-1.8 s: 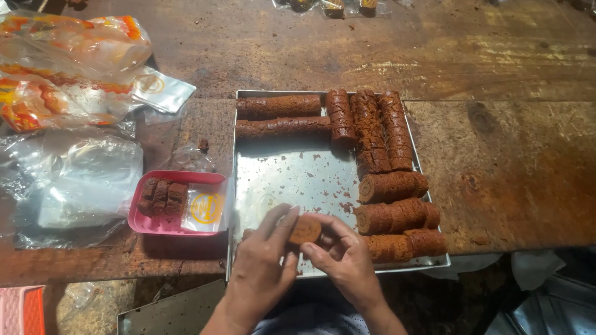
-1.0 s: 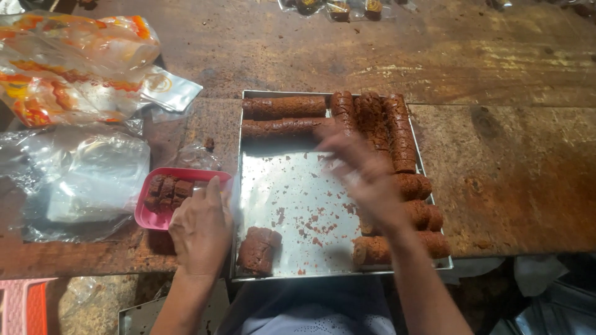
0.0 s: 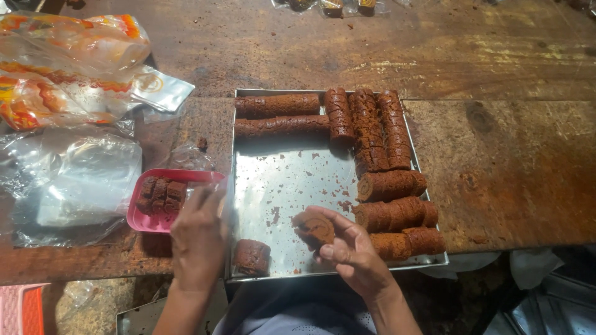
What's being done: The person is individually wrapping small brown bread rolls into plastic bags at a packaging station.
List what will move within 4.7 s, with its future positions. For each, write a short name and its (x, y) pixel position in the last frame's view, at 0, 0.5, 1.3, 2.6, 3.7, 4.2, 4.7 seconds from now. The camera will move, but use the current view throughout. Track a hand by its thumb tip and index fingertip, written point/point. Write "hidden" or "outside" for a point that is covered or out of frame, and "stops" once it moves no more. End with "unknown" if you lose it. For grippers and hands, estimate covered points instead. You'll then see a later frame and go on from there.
brown cake roll slice: (260, 258) (260, 258) (260, 258) (313, 223) hidden hidden hidden
brown cake roll slice: (243, 255) (243, 255) (243, 255) hidden (298, 230) (318, 228) (303, 225)
clear bag with yellow logo: (210, 198) (288, 205) hidden hidden hidden hidden hidden
clear bag with yellow logo: hidden (204, 207) (213, 201) (295, 215) hidden hidden hidden
clear bag with yellow logo: hidden hidden hidden (204, 206) (215, 202) (216, 198) (292, 207)
left hand: (229, 214)/(227, 191) (288, 240)/(298, 194) (229, 201)/(209, 178) (293, 239)/(304, 197) (208, 204)/(206, 199) (225, 214)/(237, 195) (287, 244)/(307, 201)
right hand: (324, 254)/(310, 210) (306, 238)/(313, 218) (342, 124)/(338, 124) (314, 241)/(326, 224) (290, 244)/(298, 226) (322, 251)/(311, 209) (312, 238)/(314, 227)

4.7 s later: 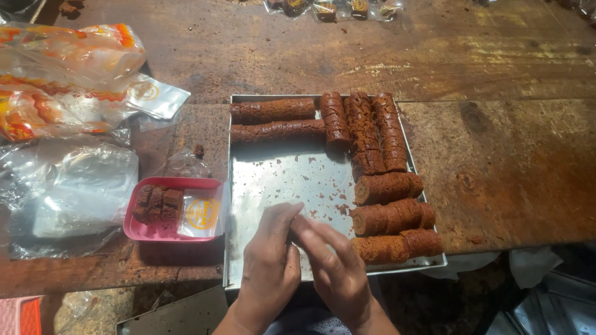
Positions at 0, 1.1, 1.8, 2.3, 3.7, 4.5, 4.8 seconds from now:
brown cake roll slice: (338, 142) (337, 139) (317, 250) (315, 225) hidden hidden hidden
brown cake roll slice: hidden hidden hidden (334, 132) (310, 250) (303, 228) (317, 238)
clear bag with yellow logo: (201, 213) (211, 205) (256, 197) (311, 211) hidden hidden hidden
clear bag with yellow logo: hidden hidden (199, 213) (199, 213) (256, 199) (279, 198) (317, 233)
left hand: (282, 250)/(302, 207) (204, 215)/(208, 203) (255, 232)/(272, 214) (319, 251)/(325, 216) (257, 224)/(276, 199) (302, 235)/(305, 198) (300, 250)/(323, 220)
right hand: (308, 243)/(309, 232) (341, 140)/(335, 126) (333, 271)/(309, 225) (311, 233)/(307, 202) (325, 264)/(301, 230) (299, 238)/(302, 215) (325, 244)/(321, 243)

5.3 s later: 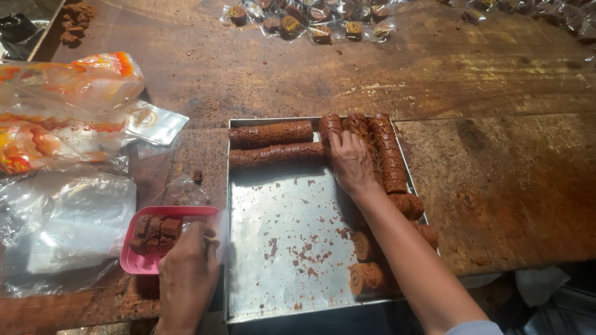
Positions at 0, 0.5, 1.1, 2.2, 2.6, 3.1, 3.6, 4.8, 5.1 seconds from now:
brown cake roll slice: (334, 145) (328, 225) (305, 246) (310, 269) hidden hidden hidden hidden hidden
brown cake roll slice: hidden (331, 139) (331, 139) (331, 139) (331, 138) (329, 204) (308, 252) hidden hidden
brown cake roll slice: hidden hidden hidden hidden hidden (328, 130) (328, 130) (316, 244) (323, 247)
brown cake roll slice: hidden hidden hidden hidden hidden (327, 121) (327, 121) (316, 231) hidden
clear bag with yellow logo: (209, 234) (209, 238) (279, 233) (308, 263) hidden hidden hidden hidden hidden
clear bag with yellow logo: hidden hidden (200, 242) (200, 242) (201, 231) (206, 234) (292, 233) hidden hidden
left hand: (213, 246)/(211, 237) (208, 241)/(220, 229) (286, 264)/(295, 229) (265, 266)/(300, 238) (198, 260)/(196, 213) (218, 261)/(223, 229) (301, 261)/(307, 225) (196, 246)/(195, 237) (198, 254)/(199, 252)
right hand: (340, 150)/(335, 138) (340, 224)/(332, 211) (302, 263)/(306, 235) (327, 268)/(320, 269) (347, 138)/(329, 121) (338, 206)/(333, 190) (299, 264)/(301, 237) (323, 258)/(312, 231) (322, 260)/(330, 242)

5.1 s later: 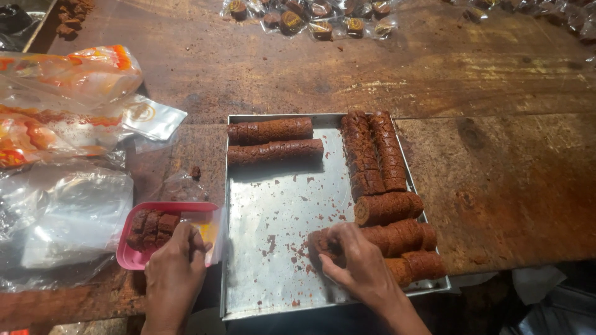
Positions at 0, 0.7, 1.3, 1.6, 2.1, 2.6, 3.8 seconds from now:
brown cake roll slice: (323, 245) (308, 268) (311, 252) (329, 285) hidden hidden hidden
brown cake roll slice: hidden hidden hidden (317, 256) (315, 258) (295, 270) hidden
clear bag with yellow logo: (205, 235) (262, 214) (308, 238) (328, 284) hidden hidden hidden
clear bag with yellow logo: hidden (199, 241) (199, 241) (199, 241) (206, 236) (240, 218) hidden
clear bag with yellow logo: hidden hidden hidden hidden hidden (195, 241) (209, 228)
left hand: (197, 250)/(198, 248) (274, 256)/(282, 219) (309, 271)/(322, 247) (279, 259)/(289, 246) (201, 241)/(205, 244) (252, 253)/(254, 225) (197, 242)/(208, 240)
right hand: (323, 258)/(330, 240) (322, 287)/(303, 252) (311, 269)/(311, 239) (344, 295)/(325, 290) (317, 266)/(327, 252) (310, 295)/(290, 248) (327, 150)/(331, 134)

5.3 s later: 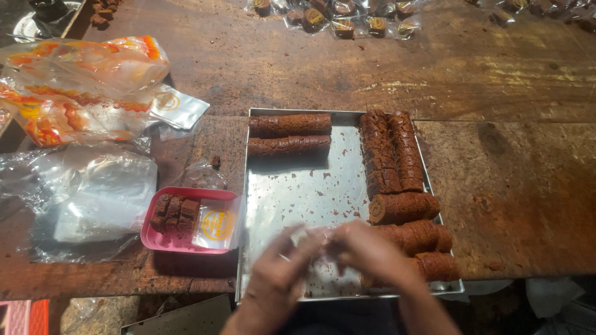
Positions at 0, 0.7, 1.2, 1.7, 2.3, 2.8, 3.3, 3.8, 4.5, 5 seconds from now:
brown cake roll slice: (324, 144) (333, 157) (311, 241) (361, 56) hidden hidden hidden hidden hidden hidden
brown cake roll slice: hidden (312, 142) (312, 142) (312, 142) (329, 175) (305, 236) (328, 114) hidden hidden hidden
brown cake roll slice: hidden hidden hidden hidden (302, 143) (302, 143) (302, 143) (317, 155) (308, 238) (314, 250)
clear bag with yellow logo: (216, 225) (223, 223) (297, 218) (363, 45) hidden hidden hidden hidden hidden hidden
clear bag with yellow logo: hidden hidden (216, 223) (224, 217) (223, 222) (285, 209) (344, 111) hidden hidden hidden
clear bag with yellow logo: hidden hidden hidden hidden hidden (213, 227) (219, 225) (224, 224) (285, 223) (313, 242)
left hand: (298, 260)/(320, 234) (225, 224)/(227, 212) (309, 241)/(316, 209) (228, 238)/(227, 200) (207, 232)/(220, 210) (298, 252)/(301, 205) (239, 225)/(235, 194) (224, 230)/(213, 231) (289, 256)/(295, 215) (296, 242)/(302, 224)
right hand: (332, 260)/(333, 266) (340, 155)/(337, 139) (312, 249)/(312, 231) (367, 109)/(375, 79) (337, 170)/(330, 153) (307, 252)/(315, 228) (364, 145)/(373, 109) (320, 153)/(327, 137) (301, 257)/(318, 228) (323, 251)/(313, 256)

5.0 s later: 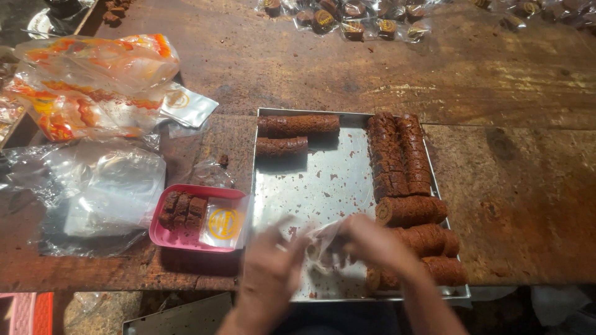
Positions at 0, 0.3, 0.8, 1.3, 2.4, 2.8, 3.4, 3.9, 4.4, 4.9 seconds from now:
brown cake roll slice: (302, 145) (302, 145) (332, 176) (343, 254) (342, 267) (341, 251) hidden hidden hidden hidden
brown cake roll slice: hidden hidden (293, 147) (293, 147) (293, 147) (293, 147) (293, 148) (323, 186) (319, 255) (328, 231)
clear bag with yellow logo: (223, 224) (232, 215) (233, 223) (304, 248) (315, 239) (340, 239) hidden hidden hidden hidden
clear bag with yellow logo: hidden hidden hidden (226, 226) (226, 226) (226, 226) (223, 213) (234, 216) (272, 211) (327, 215)
left hand: (304, 243)/(311, 225) (240, 222)/(232, 198) (221, 232)/(228, 212) (286, 246)/(295, 244) (316, 263)/(330, 239) (341, 278)/(353, 246) (225, 234)/(233, 193) (235, 231)/(241, 202) (277, 238)/(285, 215) (324, 263)/(337, 231)
right hand: (330, 253)/(321, 258) (315, 124)/(318, 113) (339, 170)/(335, 150) (354, 251)/(347, 235) (346, 289)/(349, 252) (333, 262)/(329, 229) (288, 143)/(305, 136) (329, 187)/(329, 169) (332, 275)/(317, 236) (320, 219)/(323, 213)

